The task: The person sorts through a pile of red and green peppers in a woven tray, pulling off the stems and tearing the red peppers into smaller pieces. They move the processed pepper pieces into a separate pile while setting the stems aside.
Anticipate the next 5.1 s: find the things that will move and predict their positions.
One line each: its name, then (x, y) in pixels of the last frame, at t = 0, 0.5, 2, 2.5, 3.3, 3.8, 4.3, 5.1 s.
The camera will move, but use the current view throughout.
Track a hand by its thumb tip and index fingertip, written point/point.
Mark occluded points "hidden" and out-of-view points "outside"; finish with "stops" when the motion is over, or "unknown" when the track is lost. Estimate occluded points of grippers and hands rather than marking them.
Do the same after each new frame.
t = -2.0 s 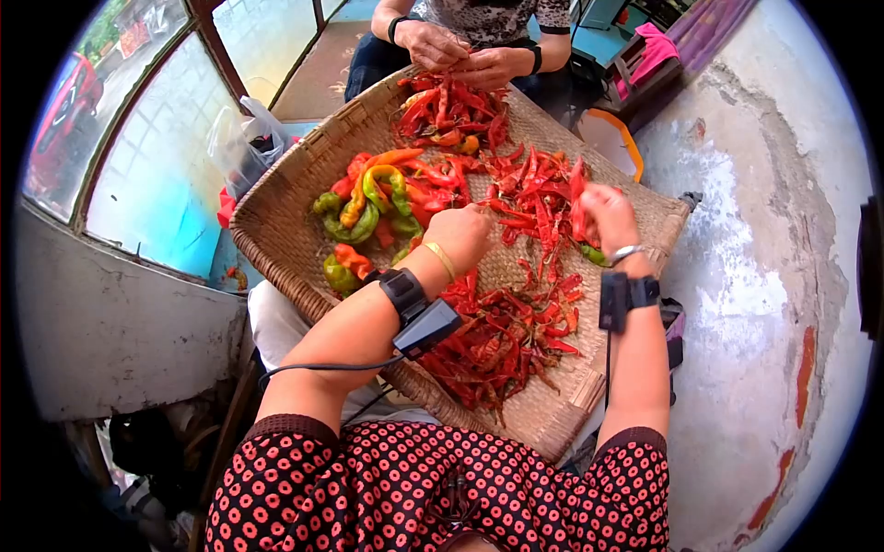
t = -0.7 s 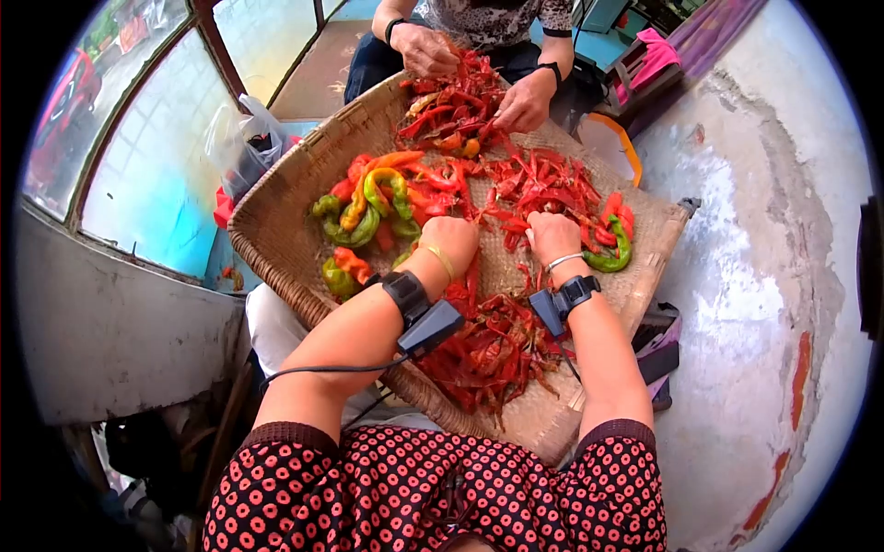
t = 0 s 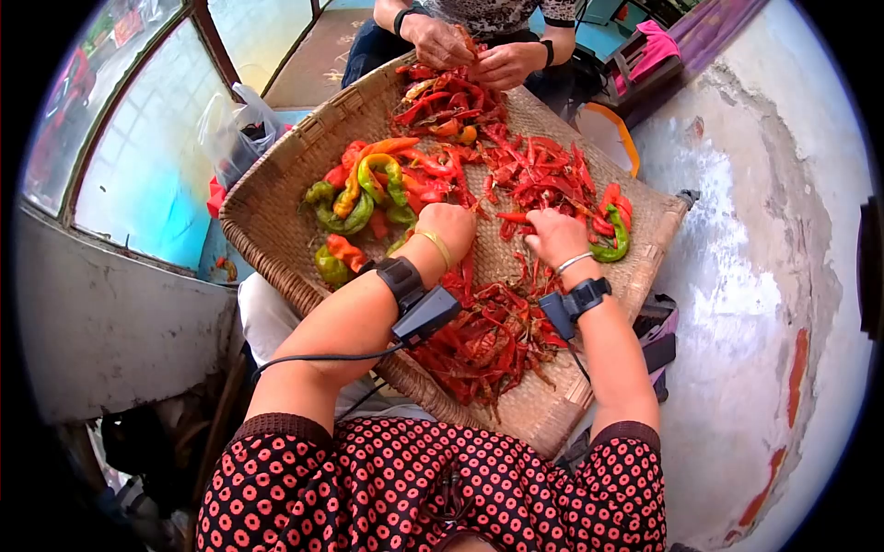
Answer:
small red chili: hidden hidden hidden hidden hidden (569, 289) (585, 278) hidden
left hand: (464, 236)/(457, 226) (462, 228)/(458, 231) (458, 232)/(458, 230) (457, 238)/(459, 233) (454, 251)/(463, 243) (465, 249)/(476, 243) (440, 294)/(447, 291) (428, 293)/(434, 287)
right hand: (529, 232)/(536, 221) (593, 154)/(590, 160) (553, 283)/(563, 282) (564, 272)/(565, 270) (569, 306)/(569, 296) (572, 297)/(576, 291) (572, 289)/(570, 285) (521, 322)/(528, 311)

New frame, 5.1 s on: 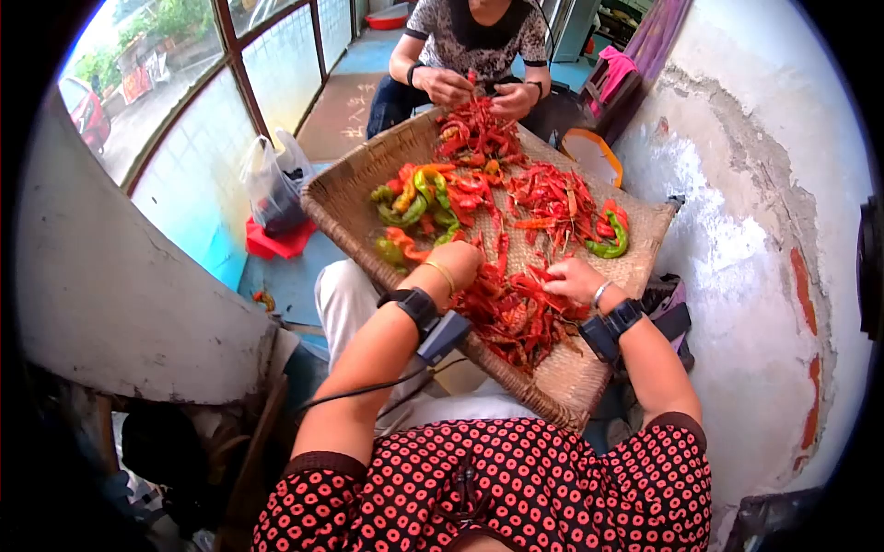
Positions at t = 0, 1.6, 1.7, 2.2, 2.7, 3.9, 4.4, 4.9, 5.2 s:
large orange-red pepper: hidden hidden hidden hidden (463, 193) (464, 202) (488, 209) (559, 190) (606, 187)
left hand: (469, 269)/(473, 267) (469, 268)/(472, 263) (470, 269)/(472, 264) (475, 251)/(476, 247) (470, 236)/(470, 232) (462, 248)/(462, 250) stops
right hand: (548, 282)/(551, 277) (591, 184)/(586, 200) (596, 189)/(589, 204) (573, 171)/(571, 179) (507, 229)/(510, 229) (471, 212)/(470, 199) (519, 214)/(512, 215) (577, 207)/(579, 190) (611, 198)/(616, 185)

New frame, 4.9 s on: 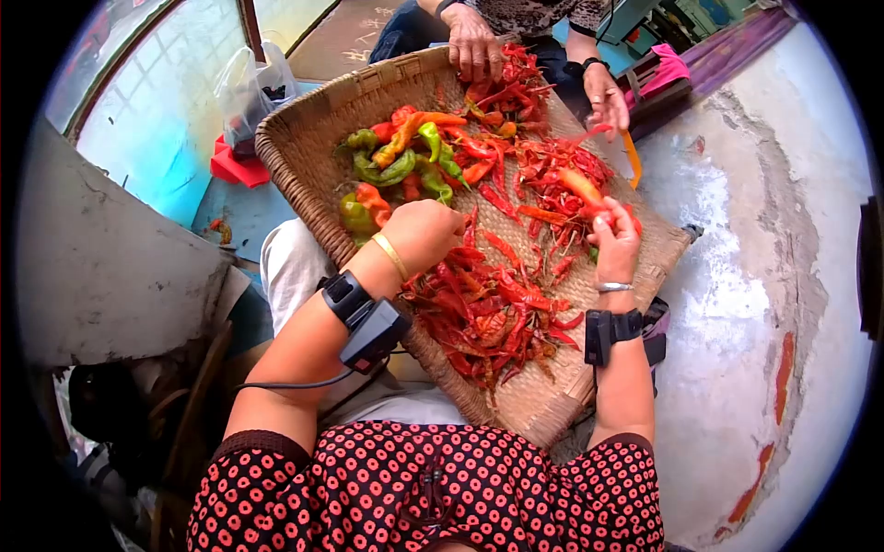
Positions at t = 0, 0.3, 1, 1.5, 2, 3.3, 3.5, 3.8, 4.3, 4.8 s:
large orange-red pepper: (586, 190) (633, 199) (618, 215) stops
left hand: (454, 235)/(455, 232) (454, 235)/(456, 231) (451, 233)/(455, 230) (450, 237)/(453, 233) (450, 236)/(453, 234) (453, 239)/(455, 237) (453, 239)/(455, 237) (469, 222)/(472, 217) (455, 230)/(458, 228) (491, 232)/(496, 225)
right hand: (597, 214)/(606, 195) (633, 211)/(643, 198) (491, 203)/(489, 182) (501, 203)/(499, 190) (554, 180)/(550, 174) (603, 188)/(605, 188) (571, 215)/(576, 210) (509, 247)/(513, 240) (499, 290)/(494, 260) (536, 255)/(528, 245)

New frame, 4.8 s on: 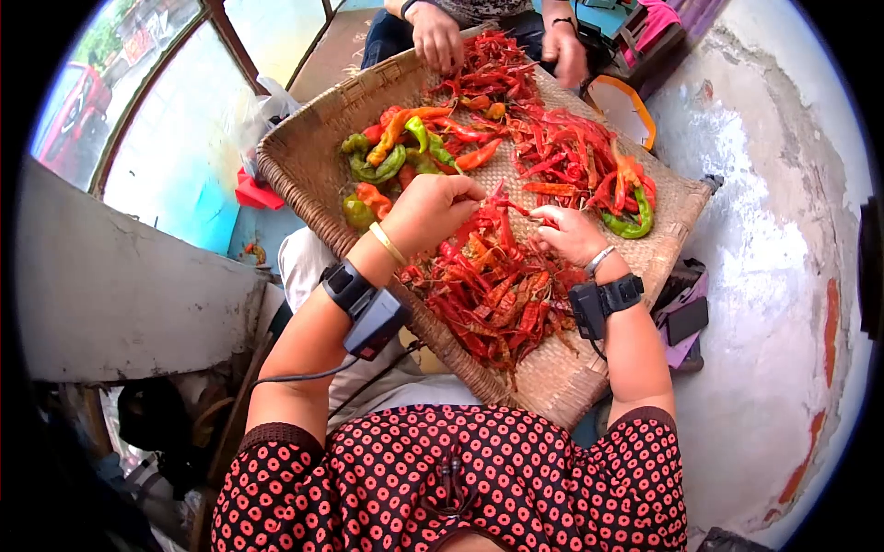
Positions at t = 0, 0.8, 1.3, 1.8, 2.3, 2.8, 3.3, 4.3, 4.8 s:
left hand: (476, 205)/(481, 198) (525, 196)/(528, 189) (521, 193)/(522, 187) (520, 188)/(521, 182) (534, 183)/(538, 181) (522, 177)/(519, 166) (519, 231)/(531, 214) (492, 228)/(487, 220) (518, 191)/(514, 190)
right hand: (537, 225)/(530, 216) (556, 233)/(550, 236) (568, 237)/(556, 233) (580, 205)/(567, 197) (534, 208)/(531, 207) (596, 164)/(586, 163) (552, 240)/(556, 229) (540, 250)/(545, 248) (580, 188)/(573, 196)

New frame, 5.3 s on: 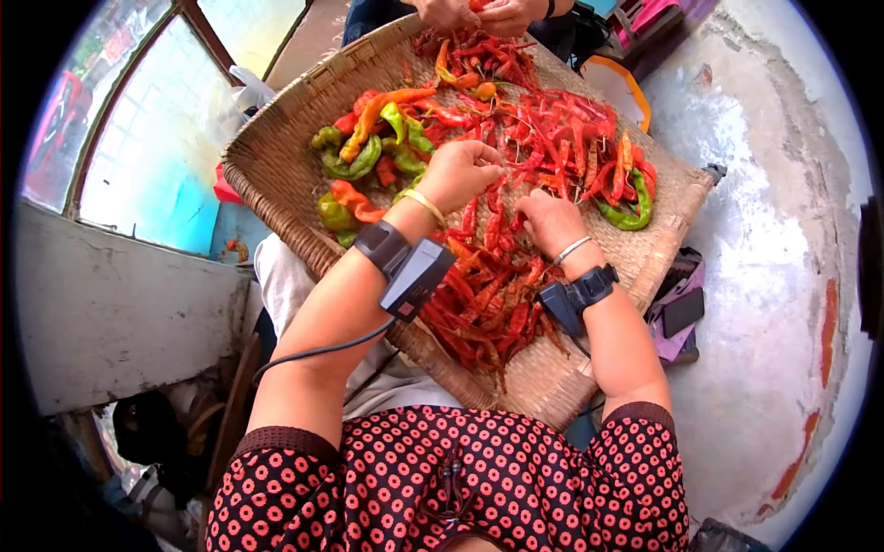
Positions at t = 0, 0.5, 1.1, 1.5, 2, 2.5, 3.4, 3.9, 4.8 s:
wrinkled orange chili: hidden hidden hidden hidden hidden hidden hidden (518, 236) (555, 223)
left hand: (499, 170)/(495, 161) (491, 178)/(486, 174) (520, 160)/(520, 130) (485, 190)/(469, 190) (480, 209)/(463, 202) (518, 191)/(507, 183) (511, 208)/(498, 207) (506, 247)/(492, 232) (542, 251)/(526, 257)
right hand: (527, 213)/(525, 206) (580, 167)/(571, 170) (504, 242)/(516, 235) (574, 179)/(566, 188) (527, 222)/(539, 217) (571, 195)/(571, 200) (568, 188)/(568, 200) (530, 262)/(538, 254) (591, 186)/(584, 176)

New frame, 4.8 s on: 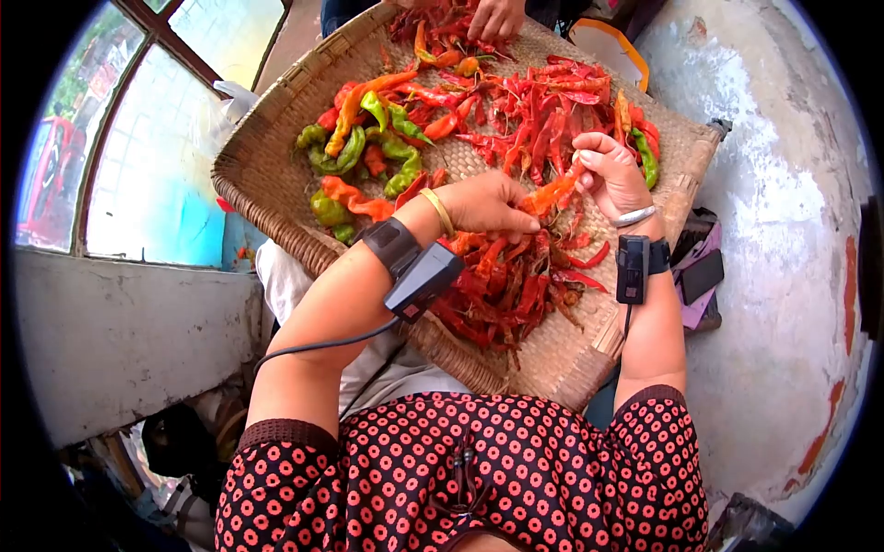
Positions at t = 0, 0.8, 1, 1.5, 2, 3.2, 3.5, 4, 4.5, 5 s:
wrinkled orange chili: (551, 193) (487, 130) (487, 130) (487, 130) hidden hidden hidden hidden hidden hidden
dark red dried chili: hidden (514, 198) (560, 156) hidden hidden hidden hidden hidden hidden hidden
left hand: (539, 224)/(523, 232) (489, 186)/(484, 184) (486, 175)/(479, 169) (460, 207)/(455, 196) (507, 163)/(497, 162) (480, 218)/(478, 210) (479, 218)/(475, 209) (477, 217)/(472, 207) (486, 225)/(474, 215) (491, 249)/(484, 236)
right hand: (584, 150)/(575, 140) (543, 207)/(545, 202) (567, 153)/(565, 156) (542, 201)/(558, 196) (565, 159)/(568, 158) (557, 216)/(551, 208) (586, 131)/(580, 123) (579, 206)/(594, 202) (608, 126)/(617, 116) (557, 280)/(559, 266)

